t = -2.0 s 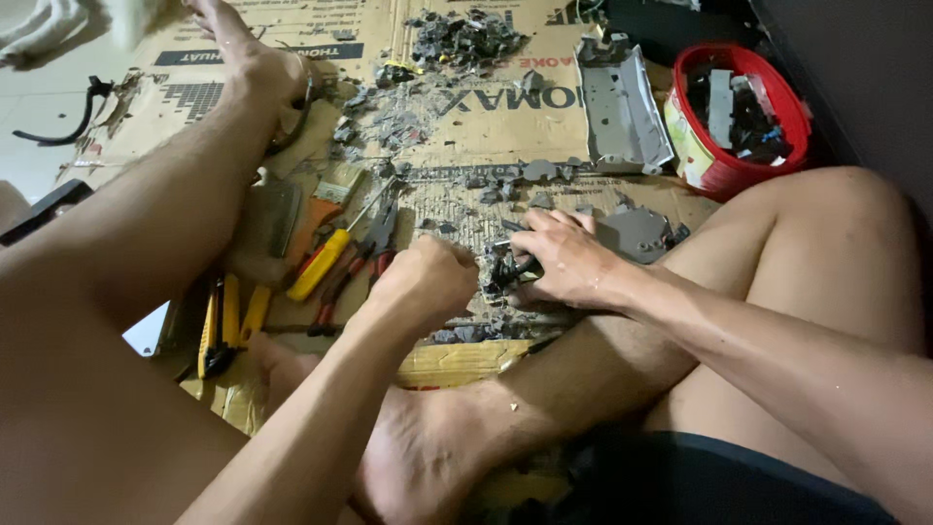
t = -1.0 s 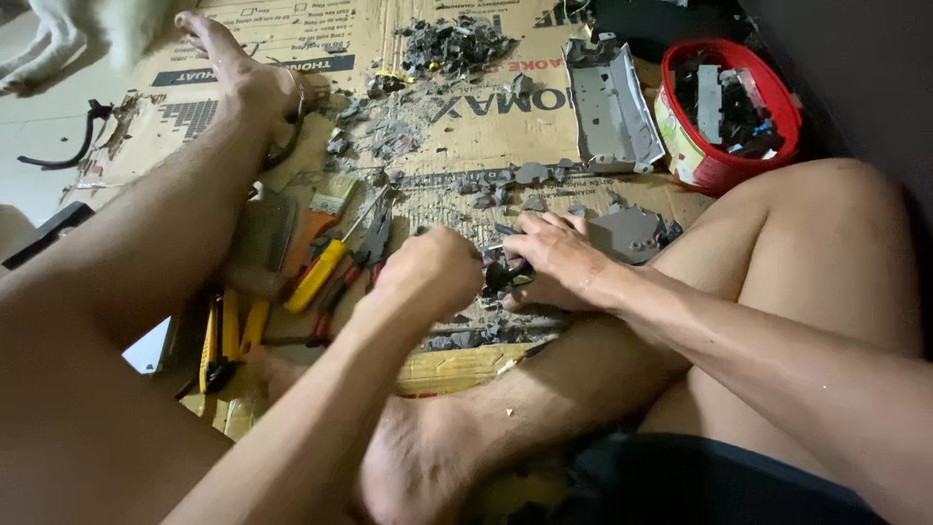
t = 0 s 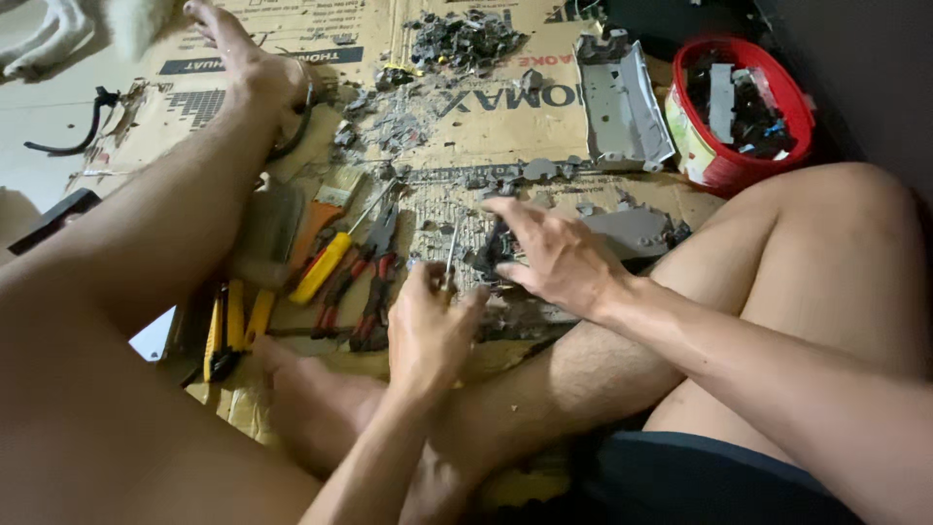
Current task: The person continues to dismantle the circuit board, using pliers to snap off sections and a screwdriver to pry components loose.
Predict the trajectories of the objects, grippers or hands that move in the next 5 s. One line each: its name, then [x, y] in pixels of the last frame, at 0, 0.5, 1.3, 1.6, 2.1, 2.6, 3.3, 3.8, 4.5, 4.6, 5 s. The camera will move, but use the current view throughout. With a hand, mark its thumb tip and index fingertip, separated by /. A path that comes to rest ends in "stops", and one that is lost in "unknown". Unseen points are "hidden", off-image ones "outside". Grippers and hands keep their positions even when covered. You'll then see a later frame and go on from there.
small screwdriver with amber handle: [449, 265] [455, 266] [446, 278] [452, 297] [480, 291] [483, 282] [468, 297] [457, 307] [488, 285] [487, 276] [479, 284]
left hand: [483, 290]/[452, 271] [459, 268]/[454, 286] [437, 297]/[442, 309] [459, 312]/[473, 307] [469, 308]/[485, 303] [486, 289]/[489, 280] [472, 282]/[480, 282] [463, 298]/[468, 302] [492, 294]/[497, 288] [487, 304]/[495, 299] [468, 284]/[469, 277]
right hand: [501, 263]/[482, 200] [526, 286]/[512, 230] [499, 281]/[503, 219] [500, 281]/[501, 219] [499, 283]/[501, 222] [497, 276]/[503, 215] [499, 273]/[508, 215] [501, 281]/[512, 230] [503, 279]/[509, 221] [501, 276]/[509, 218] [500, 271]/[511, 215]

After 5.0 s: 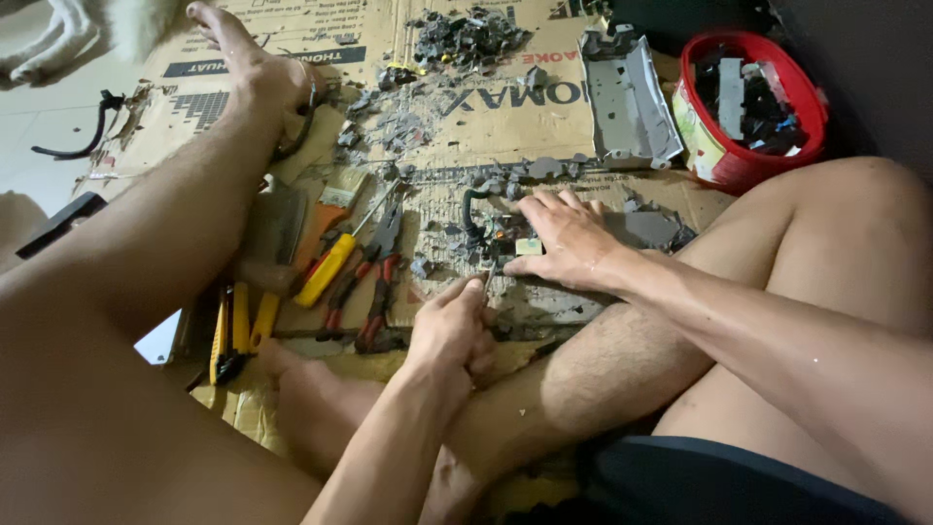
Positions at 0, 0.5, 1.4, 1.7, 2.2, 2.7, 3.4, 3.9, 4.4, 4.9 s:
left hand: [475, 284]/[476, 276] [509, 281]/[507, 294] [477, 300]/[487, 298] [473, 293]/[477, 286] [474, 284]/[475, 281] [480, 283]/[490, 288] [476, 289]/[486, 287] [478, 278]/[489, 294] [486, 287]/[493, 287] [474, 270]/[477, 278]

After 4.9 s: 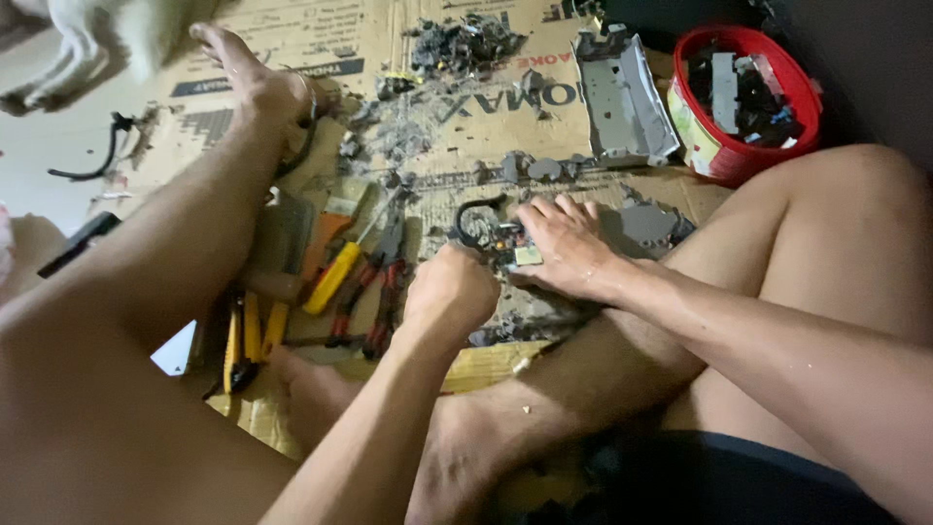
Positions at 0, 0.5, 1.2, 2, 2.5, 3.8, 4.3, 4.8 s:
circuit board with gray coating and black cable: [526, 252] [525, 251] [578, 237] stops
small screwdriver with amber handle: hidden hidden [390, 286] [433, 305] stops
pliers with red and black handles: [379, 268] [379, 268] [379, 268] [384, 273] [415, 287] [413, 298] [414, 304] [425, 311]
left hand: [474, 273]/[478, 280] [486, 296]/[490, 288] [405, 300]/[402, 294] [397, 301]/[370, 263] [389, 307]/[383, 305] [411, 307]/[399, 311] [420, 334]/[405, 327] [434, 324]/[432, 320]
right hand: [516, 275]/[519, 223] [508, 278]/[520, 221] [480, 272]/[491, 254] [492, 265]/[493, 259] [474, 258]/[484, 251] [473, 257]/[476, 233] stops

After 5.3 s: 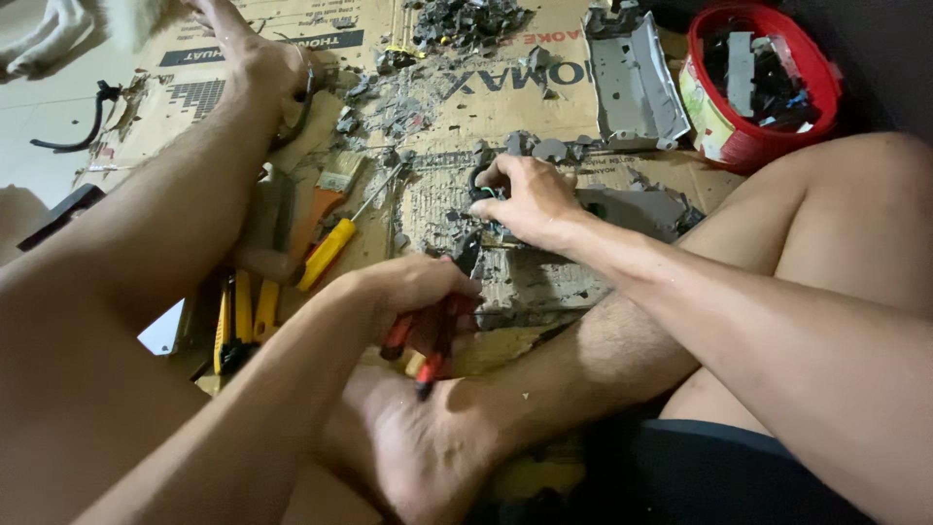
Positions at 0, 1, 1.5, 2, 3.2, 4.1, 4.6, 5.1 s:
circuit board with gray coating and black cable: [586, 209] [591, 223] [593, 224] [593, 221] [597, 224] [529, 235] [551, 238] [556, 263]
pliers with red and black handles: [442, 311] [454, 336] [454, 336] [454, 336] [415, 265] [454, 276] [447, 259] [460, 272]
left hand: [483, 301]/[468, 310] [484, 251]/[466, 238] [487, 268]/[481, 259] [479, 263]/[477, 255] [406, 271]/[384, 278] [449, 294]/[429, 309] [425, 286]/[423, 253] [437, 289]/[446, 264]
right hand: [477, 211]/[485, 190] [473, 227]/[484, 207] [479, 236]/[483, 213] [478, 231]/[485, 208] [488, 245]/[469, 217] [498, 258]/[525, 215] [545, 278]/[524, 198] [559, 302]/[524, 230]

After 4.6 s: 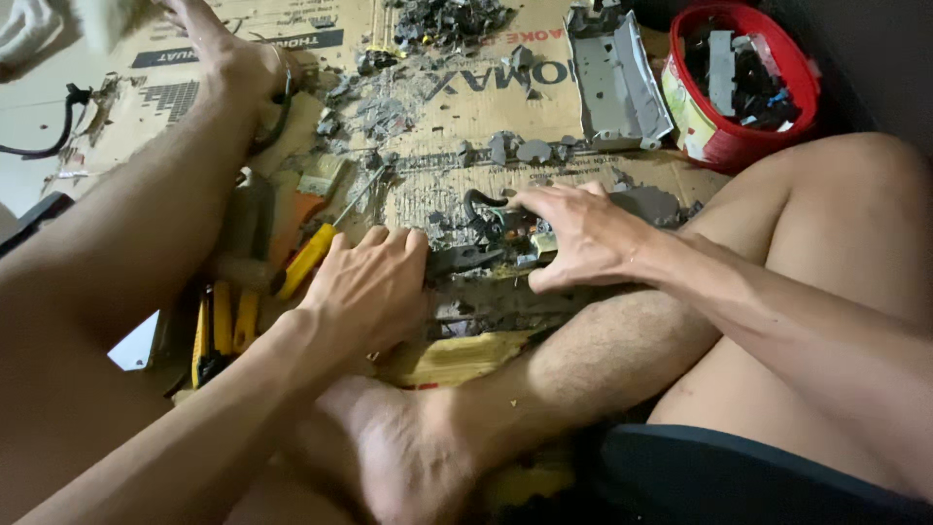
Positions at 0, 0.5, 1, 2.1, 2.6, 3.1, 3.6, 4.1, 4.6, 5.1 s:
circuit board with gray coating and black cable: [536, 241] [542, 266] [536, 253] [525, 268] [522, 250] [542, 258] [550, 267] [544, 259] [539, 256] [547, 257]
pliers with red and black handles: [430, 265] [443, 279] [446, 276] [411, 304] [407, 303] [459, 279] [431, 274] [427, 249] [432, 267] [454, 270]
left hand: [409, 292]/[407, 258] [422, 295]/[430, 269] [421, 300]/[437, 264] [429, 312]/[436, 299] [431, 338]/[433, 292] [451, 307]/[447, 305] [442, 315]/[463, 266] [438, 280]/[464, 234] [437, 283]/[454, 253] [453, 274]/[449, 274]
right hand: [531, 282]/[508, 201] [546, 306]/[509, 233] [536, 297]/[504, 210] [504, 293]/[487, 245] [497, 284]/[500, 243] [505, 244]/[497, 231] [529, 251]/[504, 234] [488, 266]/[481, 222] [483, 255]/[493, 231] [485, 254]/[492, 234]

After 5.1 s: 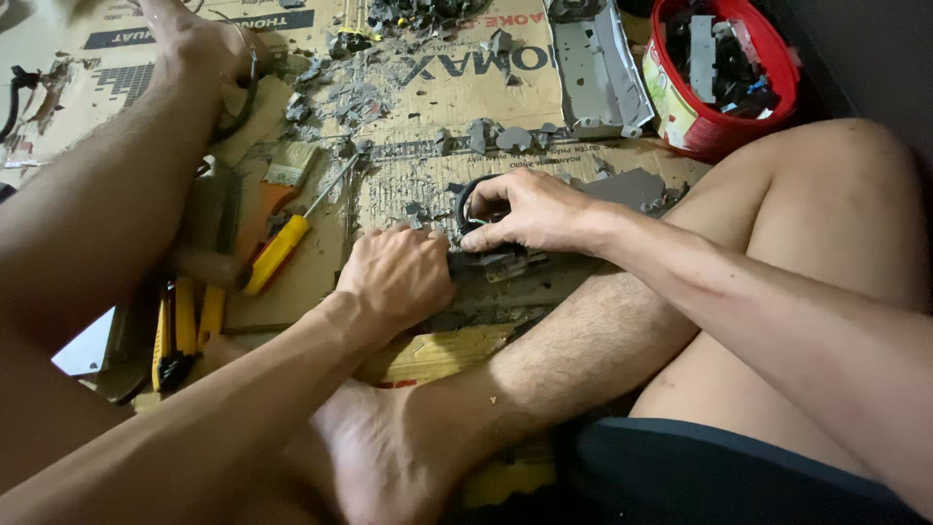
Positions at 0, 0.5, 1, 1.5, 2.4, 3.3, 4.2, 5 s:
circuit board with gray coating and black cable: [528, 248] [537, 230] [526, 227] [521, 218] [562, 204] [516, 201] [520, 205] [520, 218]
pliers with red and black handles: [430, 262] [456, 246] [425, 260] [485, 279] [418, 277] [460, 303] [430, 249] [427, 274]
left hand: [431, 266]/[427, 266] [442, 262]/[431, 282] [413, 276]/[405, 266] [495, 309]/[470, 330] [401, 289]/[394, 307] [484, 273]/[475, 295] [423, 276]/[410, 250] [415, 293]/[416, 300]
right hand: [464, 246]/[471, 224] [454, 199]/[470, 205] [530, 266]/[511, 188] [522, 253]/[521, 182] [486, 245]/[472, 219] [504, 222]/[526, 166] [492, 228]/[499, 177] [457, 233]/[426, 190]

